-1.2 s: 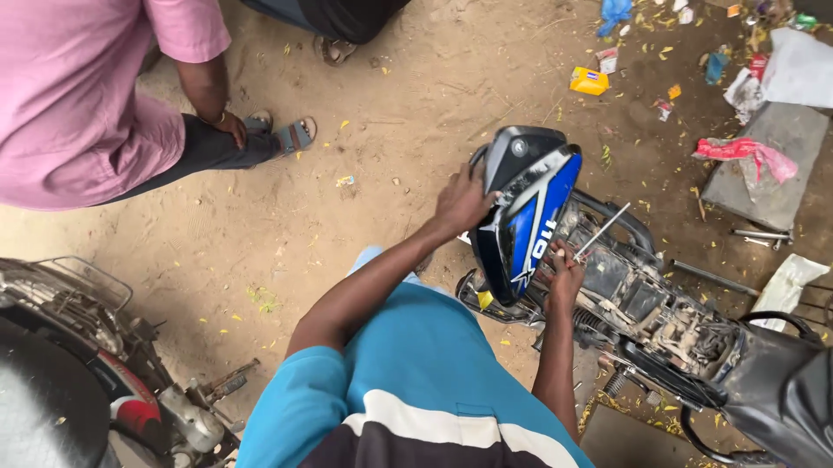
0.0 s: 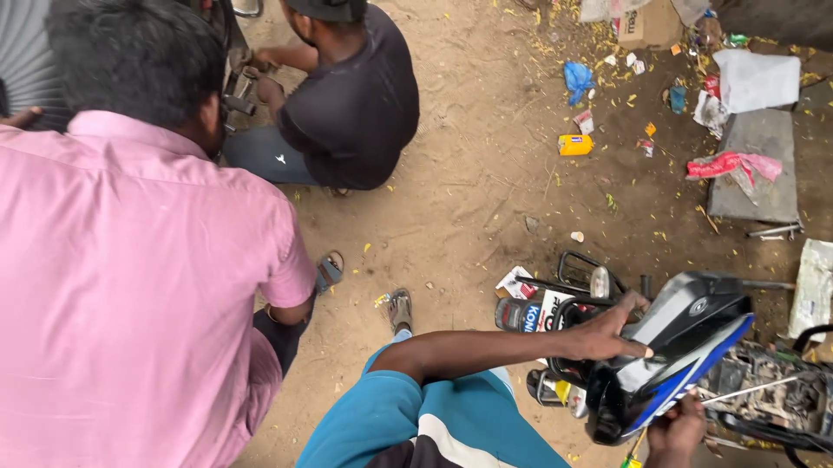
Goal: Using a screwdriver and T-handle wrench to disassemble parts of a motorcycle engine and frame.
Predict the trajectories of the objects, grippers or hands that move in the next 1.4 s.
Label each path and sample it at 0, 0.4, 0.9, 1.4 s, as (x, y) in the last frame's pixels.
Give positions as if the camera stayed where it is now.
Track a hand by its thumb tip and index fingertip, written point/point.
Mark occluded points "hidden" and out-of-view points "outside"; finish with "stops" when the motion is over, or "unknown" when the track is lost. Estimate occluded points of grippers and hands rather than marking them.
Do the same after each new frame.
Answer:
blue and black motorcycle side cover: (670, 354) (624, 274) (649, 164) (719, 104)
metal T-handle wrench: (745, 391) (705, 307) (739, 207) (820, 151)
left hand: (646, 355)/(644, 309) (583, 250)/(578, 212) (610, 134)/(597, 102) (673, 71)/(667, 56)
right hand: (681, 387)/(681, 391) (649, 317)/(658, 313) (674, 210)/(675, 206) (736, 156)/(743, 151)

